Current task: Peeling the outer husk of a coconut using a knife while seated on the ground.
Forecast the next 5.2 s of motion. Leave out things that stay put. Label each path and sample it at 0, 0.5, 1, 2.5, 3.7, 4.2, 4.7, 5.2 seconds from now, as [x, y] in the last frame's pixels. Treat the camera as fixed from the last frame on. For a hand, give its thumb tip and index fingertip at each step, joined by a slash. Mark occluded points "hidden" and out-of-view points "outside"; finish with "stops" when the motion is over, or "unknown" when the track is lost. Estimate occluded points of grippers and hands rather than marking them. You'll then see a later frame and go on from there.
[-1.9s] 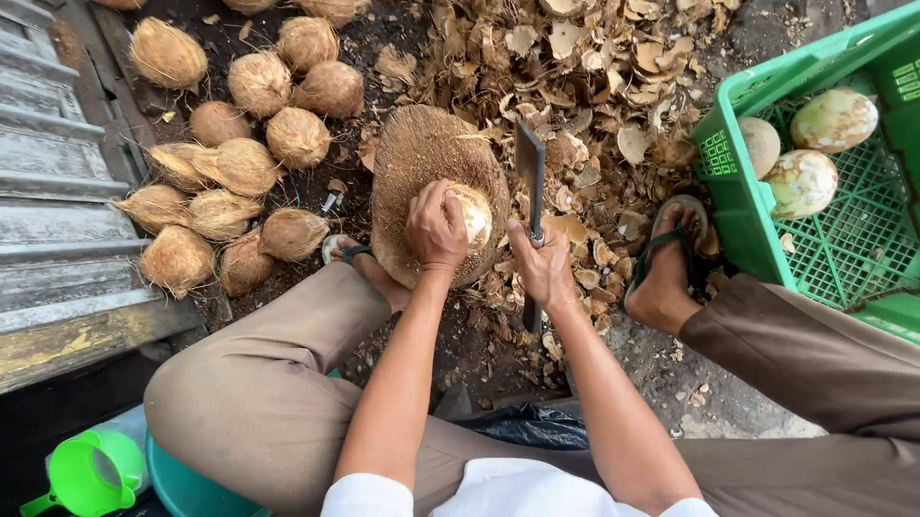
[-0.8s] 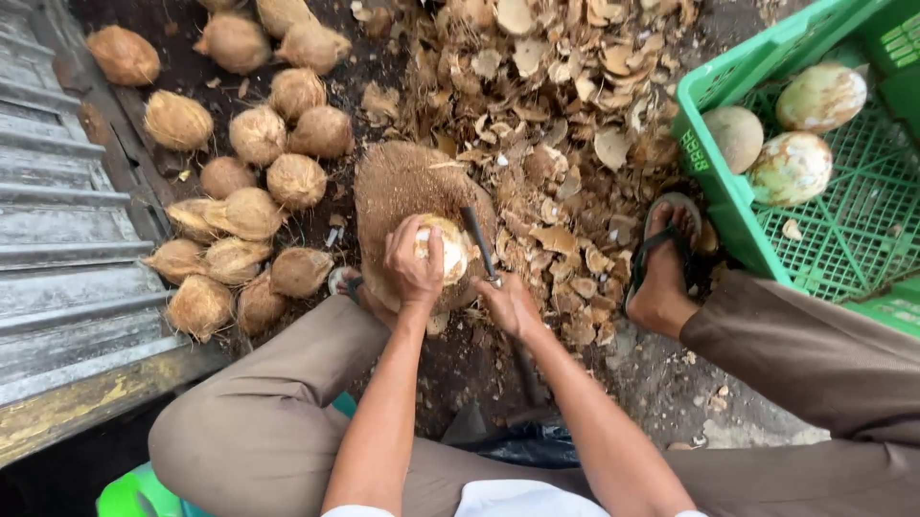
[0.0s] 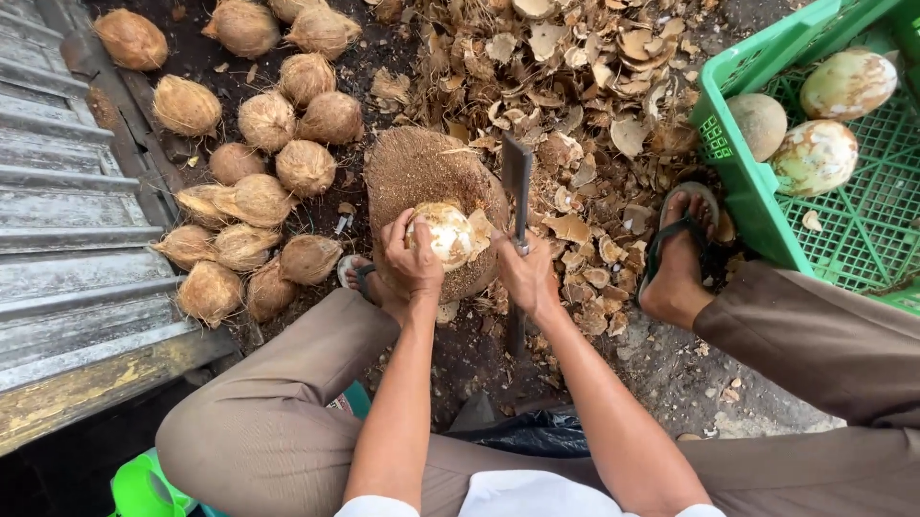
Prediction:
partly shelled white coconut: [440, 236] [437, 229] [454, 226] [456, 222] [444, 233] [453, 220] stops
long dark knife: [519, 241] [510, 297] [500, 264] [512, 250] [524, 247] [504, 249] [507, 253] [514, 262]
left hand: [422, 220]/[416, 211] [421, 212]/[412, 210] [431, 197]/[441, 205] [437, 201]/[446, 198] [419, 203]/[418, 210] [436, 198]/[442, 204] [439, 194]/[447, 196] [437, 194]/[449, 204]
right hand: [493, 236]/[498, 256] [490, 293]/[491, 304] [482, 263]/[490, 285] [489, 243]/[500, 272] [500, 236]/[506, 259] [476, 249]/[483, 276] [487, 250]/[492, 268] [490, 253]/[497, 271]

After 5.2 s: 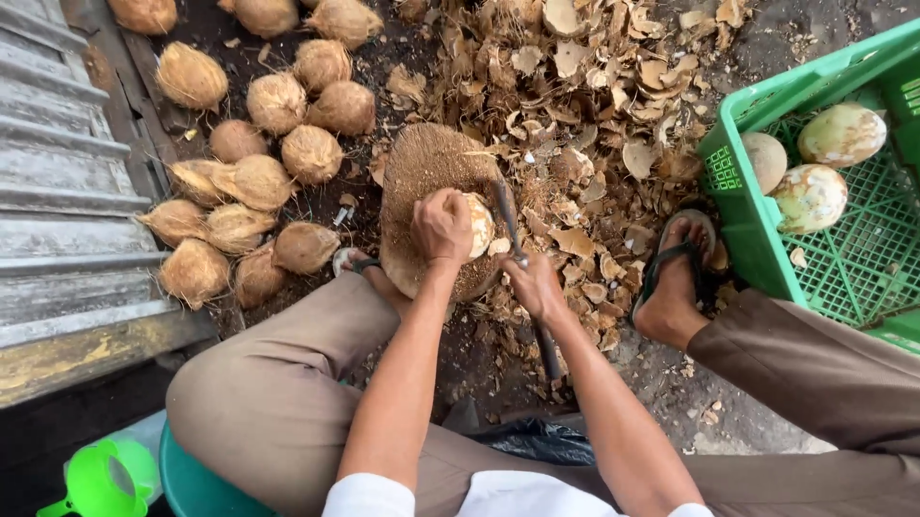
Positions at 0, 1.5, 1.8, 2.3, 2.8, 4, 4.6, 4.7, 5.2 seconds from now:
long dark knife: [523, 270] [508, 262] [538, 232] [524, 265] [507, 261] [515, 279] [513, 274] [517, 266] [525, 250]
left hand: [454, 194]/[463, 206] [448, 194]/[459, 206] [448, 191]/[457, 200] [445, 181]/[458, 194] [446, 194]/[456, 204] [444, 200]/[444, 202] stops
right hand: [501, 259]/[505, 277] [483, 274]/[491, 271] [511, 233]/[517, 262] [493, 259]/[503, 273] [487, 264]/[488, 274] [489, 267]/[492, 273] [492, 263]/[490, 274] [493, 253]/[490, 271] [502, 236]/[500, 258]

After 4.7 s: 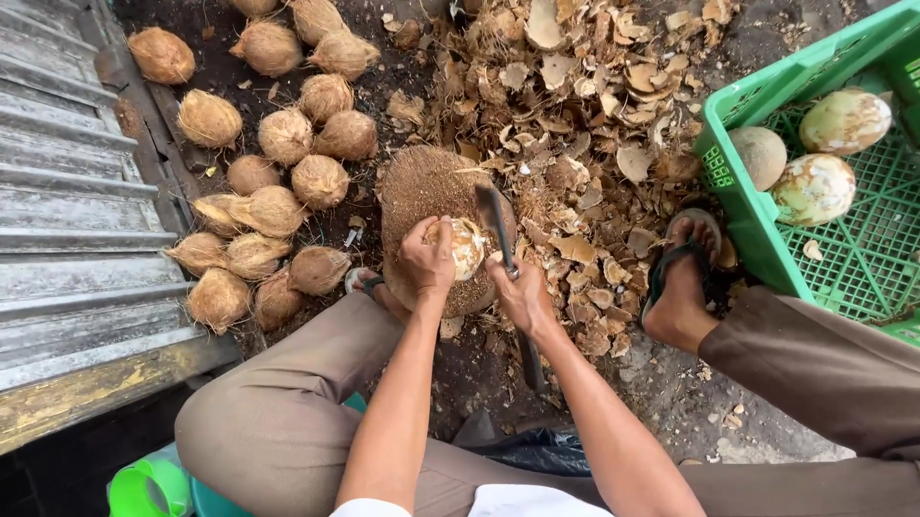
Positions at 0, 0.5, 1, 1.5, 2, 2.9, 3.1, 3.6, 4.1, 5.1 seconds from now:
long dark knife: [513, 277] [517, 262] [508, 272] [511, 279] [518, 295] [494, 282] [507, 279] [531, 277] [541, 275] [541, 298]
left hand: [448, 217]/[441, 219] [448, 224]/[443, 223] [443, 222]/[439, 222] [440, 226]/[433, 227] [438, 218]/[440, 220] [436, 218]/[447, 221] [436, 215]/[448, 216] [437, 220]/[447, 222] [468, 256]/[432, 223] [465, 239]/[443, 232]
right hand: [488, 266]/[488, 284] [494, 250]/[494, 271] [496, 271]/[497, 268] [483, 271]/[487, 283] [495, 285]/[496, 295] [476, 271]/[485, 293] [488, 269]/[491, 289] [496, 272]/[507, 273] [511, 274]/[518, 283] [512, 286]/[528, 303]

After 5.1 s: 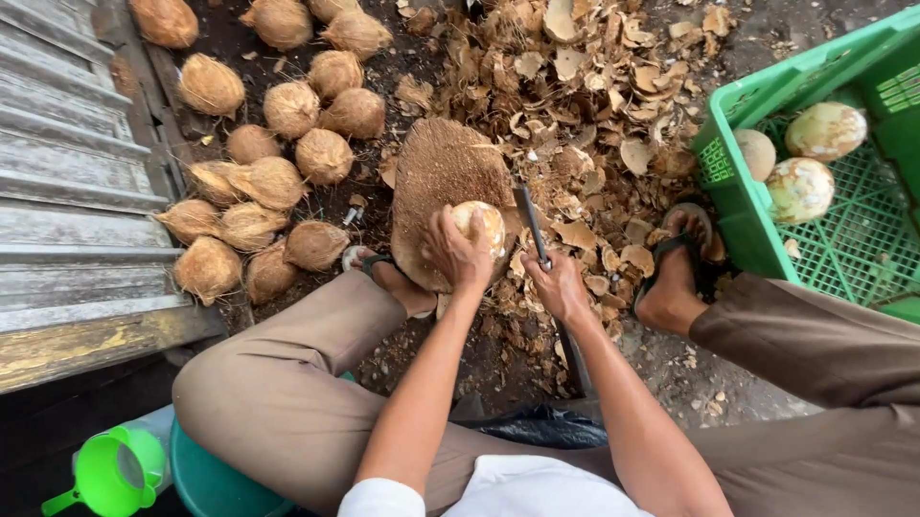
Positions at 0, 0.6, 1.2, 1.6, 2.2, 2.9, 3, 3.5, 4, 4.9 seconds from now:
partly shelled white coconut: [473, 233] [464, 240] [465, 230] [470, 228] [446, 241] [453, 241] [451, 240] [475, 236] [471, 229] [479, 230]
long dark knife: [548, 273] [550, 272] [531, 260] [522, 272] [504, 275] [516, 268] [497, 274] [505, 273] [538, 260] [530, 260]
left hand: [476, 214]/[452, 208] [462, 224]/[454, 209] [453, 199]/[456, 204] [461, 197]/[459, 204] [436, 217]/[426, 215] [430, 219]/[437, 209] [427, 217]/[435, 210] [448, 217]/[456, 212] [443, 211]/[446, 208] [451, 207]/[457, 207]
right hand: [521, 260]/[534, 279] [524, 258]/[532, 280] [509, 250]/[511, 274] [501, 255]/[500, 267] [480, 264]/[490, 281] [492, 269]/[498, 282] [478, 269]/[487, 287] [490, 269]/[500, 283] [518, 255]/[531, 277] [507, 259]/[517, 277]

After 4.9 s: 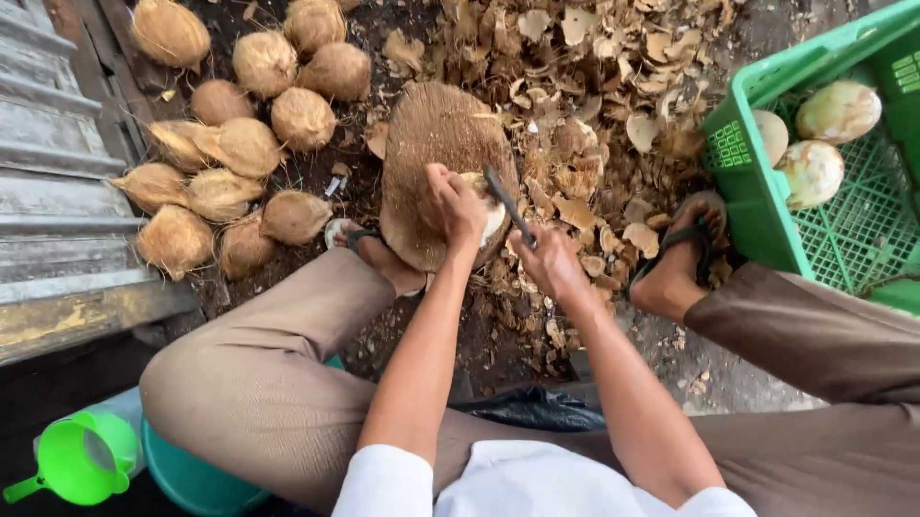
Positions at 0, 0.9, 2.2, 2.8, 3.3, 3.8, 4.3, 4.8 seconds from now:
partly shelled white coconut: [474, 204] [475, 201] [461, 194] stops
long dark knife: [530, 240] [549, 229] [525, 245] [529, 233] [536, 226] [539, 223] [532, 231] [533, 233]
left hand: [444, 178]/[451, 178] [446, 175]/[451, 173] [484, 228]/[441, 151] [477, 229]/[444, 153] [478, 226]/[439, 148] [491, 217]/[446, 148] [481, 184]/[456, 152] [453, 152]/[448, 148]
right hand: [507, 238]/[515, 257] [525, 217]/[529, 239] [508, 243]/[506, 247] [510, 234]/[514, 253] [514, 219]/[516, 238] [516, 216]/[523, 240] [515, 226]/[518, 246] [516, 229]/[520, 250]

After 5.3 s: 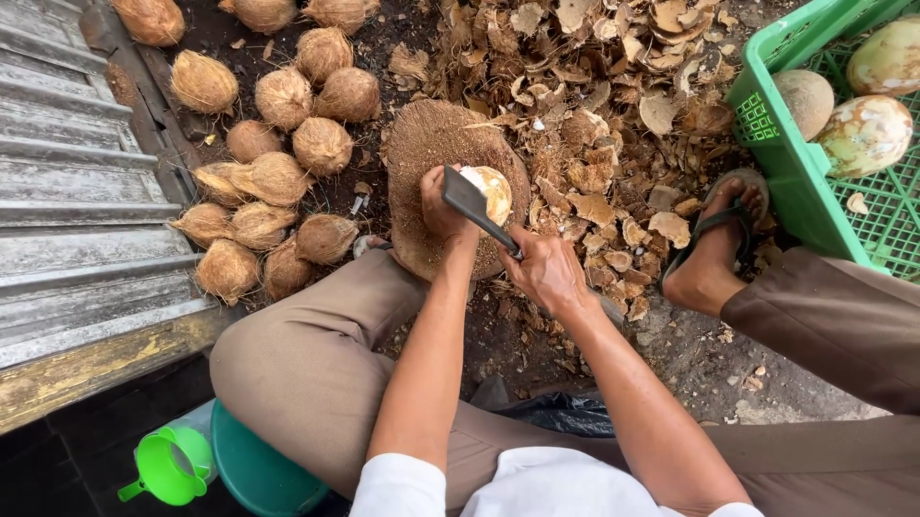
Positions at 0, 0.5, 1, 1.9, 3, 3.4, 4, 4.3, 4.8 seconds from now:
long dark knife: [516, 250] [533, 238] [547, 232] [542, 231] [541, 228] [530, 242] [554, 245] [548, 234] [514, 251]
left hand: [457, 178]/[464, 168] [457, 178]/[464, 172] [469, 167]/[466, 171] [470, 164]/[467, 170] [455, 172]/[455, 174] [457, 176]/[456, 176] [502, 198]/[464, 173] [476, 179]/[462, 168] [451, 179]/[461, 176]
right hand: [504, 244]/[512, 261] [519, 239]/[523, 261] [521, 224]/[532, 253] [521, 223]/[519, 244] [519, 217]/[518, 235] [508, 227]/[505, 249] [523, 228]/[536, 250] [520, 228]/[532, 254] [501, 248]/[511, 265]

